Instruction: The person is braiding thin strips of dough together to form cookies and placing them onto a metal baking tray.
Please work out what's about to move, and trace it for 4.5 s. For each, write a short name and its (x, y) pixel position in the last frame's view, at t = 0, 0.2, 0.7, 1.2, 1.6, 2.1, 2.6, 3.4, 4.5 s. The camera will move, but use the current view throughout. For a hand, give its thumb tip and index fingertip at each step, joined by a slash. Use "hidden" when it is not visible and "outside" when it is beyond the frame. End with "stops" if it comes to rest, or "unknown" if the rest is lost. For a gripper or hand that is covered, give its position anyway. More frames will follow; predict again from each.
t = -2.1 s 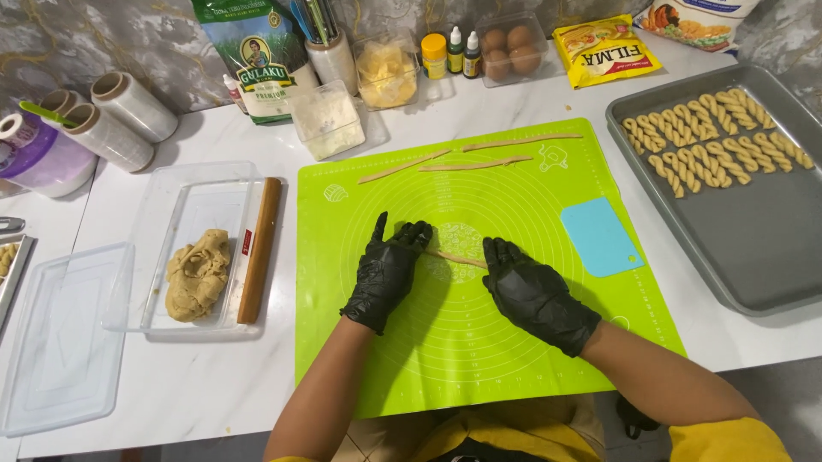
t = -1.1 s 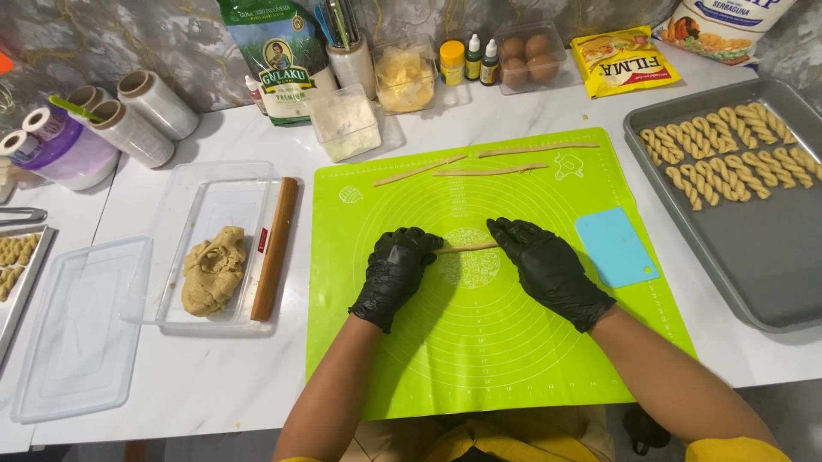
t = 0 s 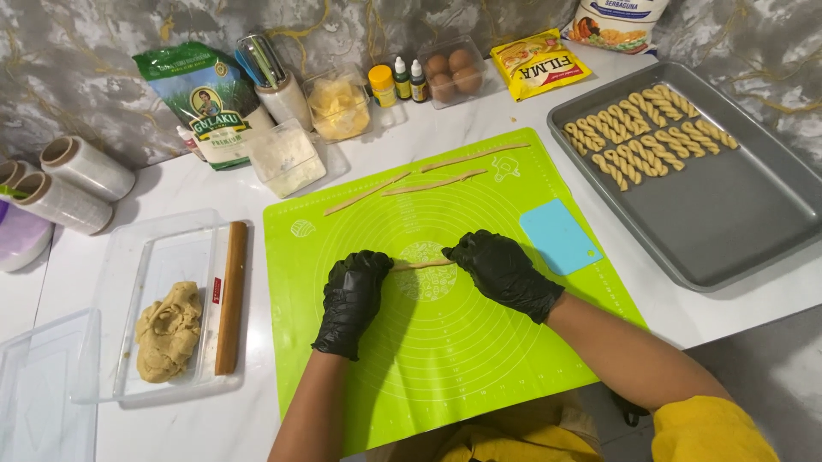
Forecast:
thin dough strip: (421, 264) (422, 265) (421, 260) (423, 261) (422, 259) (428, 257) (425, 255) (423, 273) (437, 294)
left hand: (385, 267)/(385, 260) (387, 269)/(391, 261) (384, 265)/(384, 257) (383, 261)/(384, 254) (384, 265)/(386, 254) (378, 267)/(382, 254) (376, 261)/(383, 249) (412, 262)/(408, 240) (429, 284)/(441, 265)
right hand: (462, 264)/(454, 258) (473, 272)/(452, 259) (473, 265)/(448, 246) (478, 259)/(449, 243) (475, 260)/(456, 245) (471, 253)/(469, 245) (471, 249)/(466, 241) (444, 264)/(433, 251) (444, 284)/(438, 277)

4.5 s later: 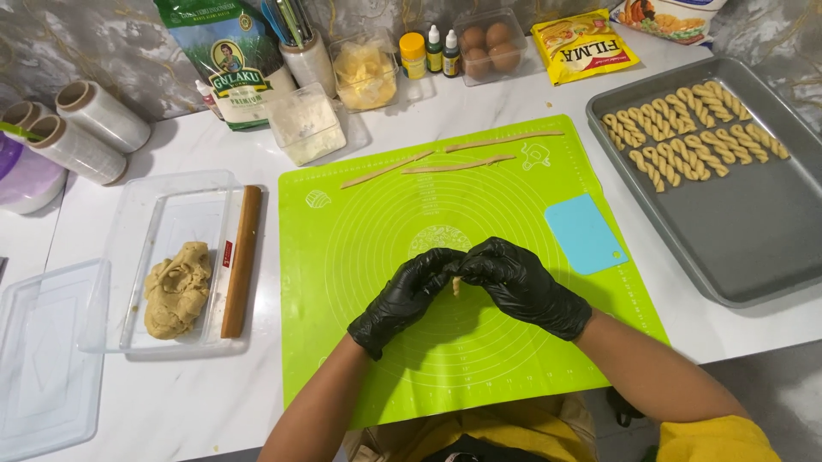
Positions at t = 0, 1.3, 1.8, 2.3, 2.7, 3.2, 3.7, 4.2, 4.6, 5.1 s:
thin dough strip: (456, 282) (439, 278) (433, 268) (443, 267) (447, 257) stops
left hand: (448, 271)/(463, 253) (455, 287)/(459, 275) (444, 274)/(439, 259) (432, 267)/(427, 257) (432, 269)/(433, 250) (429, 262)/(428, 248) (427, 265)/(432, 248) (426, 265)/(423, 241) (426, 267)/(427, 249) (423, 270)/(430, 251)
right hand: (464, 273)/(459, 265) (464, 275)/(453, 269) (452, 263)/(450, 255) (453, 263)/(447, 253) (457, 260)/(448, 247) (463, 259)/(454, 253) (465, 253)/(453, 246) (459, 253)/(448, 238) stops

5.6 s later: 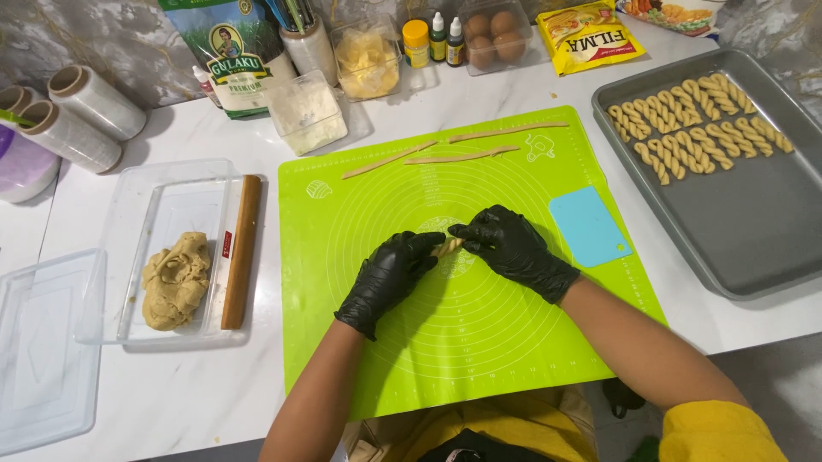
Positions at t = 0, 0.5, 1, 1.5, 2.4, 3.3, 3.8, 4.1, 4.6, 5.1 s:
thin dough strip: (446, 246) (449, 248) (453, 246) (450, 247) (449, 248) (446, 253) (445, 250) (429, 257) (449, 253) (651, 156)
blue plastic dough scraper: (590, 226) (581, 223) (563, 240) (472, 234) (458, 225) (488, 250) (552, 233) stops
left hand: (437, 262)/(446, 234) (440, 262)/(455, 238) (440, 262)/(455, 239) (439, 261)/(450, 235) (439, 263)/(435, 229) (431, 266)/(428, 241) (427, 264)/(427, 244) (429, 263)/(427, 250) (436, 259)/(437, 238) (432, 253)/(440, 229)
right hand: (464, 243)/(453, 228) (518, 218)/(546, 184) (525, 253)/(582, 209) (467, 233)/(467, 180) (458, 246)/(459, 183) (485, 254)/(485, 191) (467, 262)/(466, 221) (443, 254)/(434, 243) (473, 266)/(438, 258) (655, 184)/(640, 156)

